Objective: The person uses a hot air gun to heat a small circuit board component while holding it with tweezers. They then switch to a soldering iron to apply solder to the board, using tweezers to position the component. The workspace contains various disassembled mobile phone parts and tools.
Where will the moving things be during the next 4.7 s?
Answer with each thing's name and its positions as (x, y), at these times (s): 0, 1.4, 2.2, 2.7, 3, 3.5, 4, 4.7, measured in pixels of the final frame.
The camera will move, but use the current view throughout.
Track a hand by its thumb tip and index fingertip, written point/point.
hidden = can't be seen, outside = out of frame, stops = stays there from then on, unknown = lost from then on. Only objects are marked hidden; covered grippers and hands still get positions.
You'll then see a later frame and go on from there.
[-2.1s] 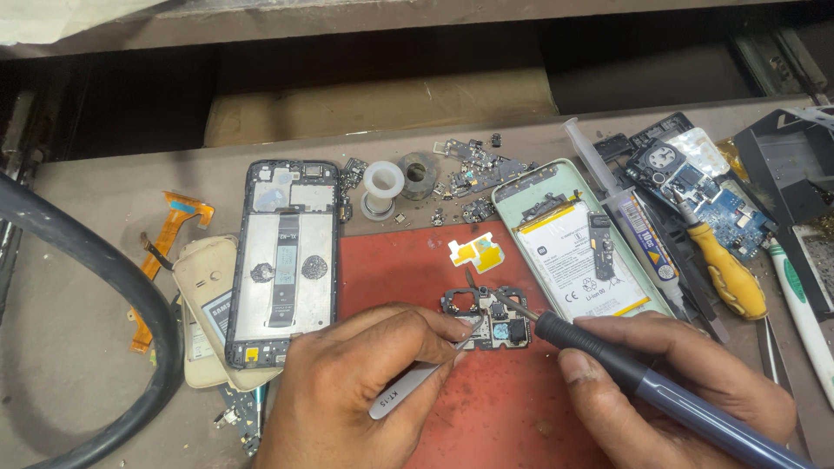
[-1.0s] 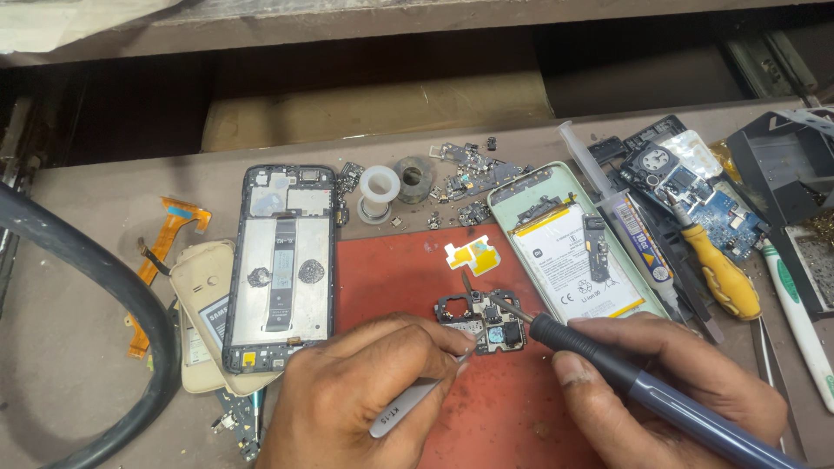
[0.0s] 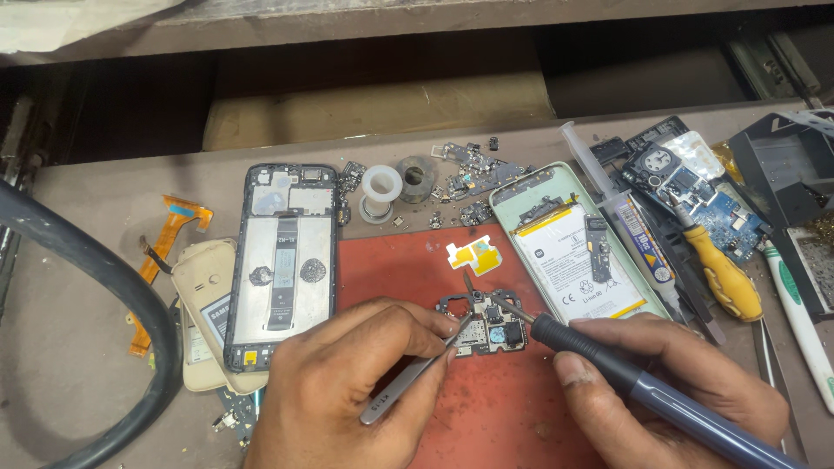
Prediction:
silver metal tweezers: (417, 369) (403, 377) (400, 373) (398, 373) (400, 360) stops
blue and black soldering iron: (646, 390) (618, 398) stops
right hand: (575, 360)/(585, 328) (547, 376)/(554, 336) stops

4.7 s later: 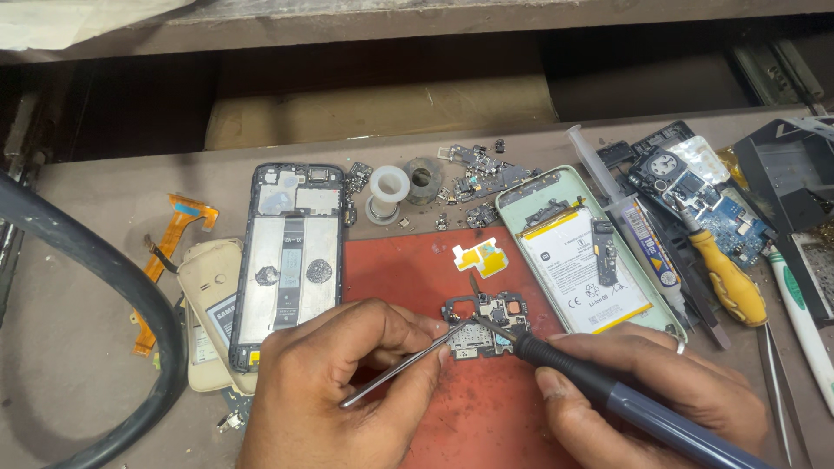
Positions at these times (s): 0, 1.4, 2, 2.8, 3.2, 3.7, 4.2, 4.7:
silver metal tweezers: (405, 363) (403, 364) (403, 364) (403, 365) (403, 363) (403, 364) (402, 363) (389, 363)
left hand: (430, 358)/(429, 349) (428, 359)/(428, 348) (427, 358)/(426, 349) (427, 360)/(426, 349) (426, 359)/(426, 347) (427, 359)/(427, 348) (427, 358)/(426, 349) (414, 355)/(411, 346)

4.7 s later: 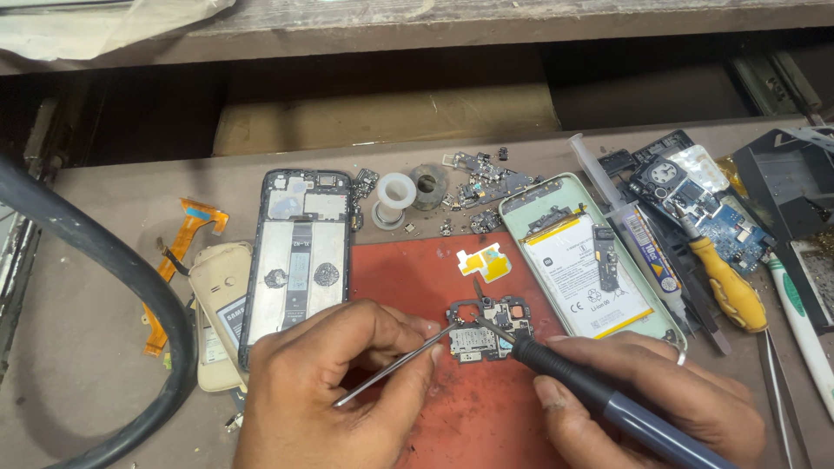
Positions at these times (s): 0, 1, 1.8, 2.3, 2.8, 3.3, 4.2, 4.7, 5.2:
right hand: (550, 386)/(559, 342) (537, 386)/(547, 344) (538, 386)/(546, 345) (536, 386)/(540, 341) (533, 387)/(538, 345) (534, 387)/(541, 345) (533, 386)/(539, 344) (533, 386)/(538, 342) (545, 386)/(552, 343)

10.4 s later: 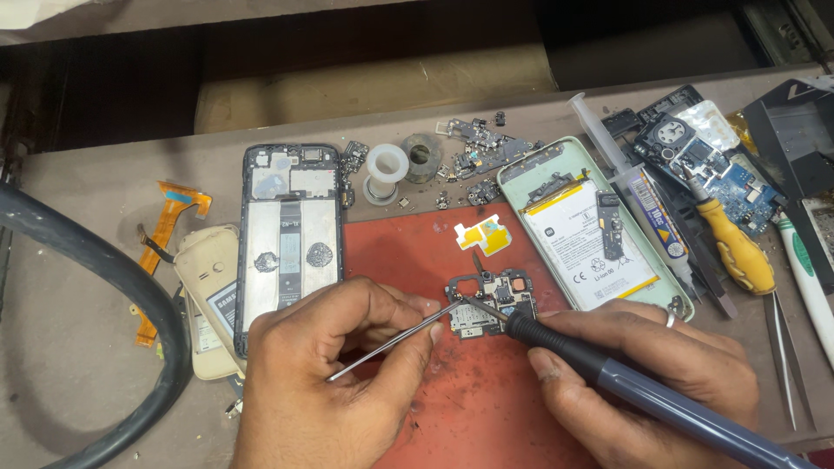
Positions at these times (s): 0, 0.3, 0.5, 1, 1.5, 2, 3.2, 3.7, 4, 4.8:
blue and black soldering iron: (622, 384) (620, 383) (618, 385) (615, 385) (612, 385) (613, 384) (636, 385) (636, 386) (650, 388) (628, 390)
right hand: (544, 356)/(547, 313) (542, 360)/(546, 311) (539, 360)/(542, 314) (539, 362)/(541, 314) (537, 360)/(538, 313) (537, 361)/(541, 314) (558, 353)/(562, 312) (556, 353)/(564, 311) (567, 359)/(574, 316) (555, 361)/(560, 318)

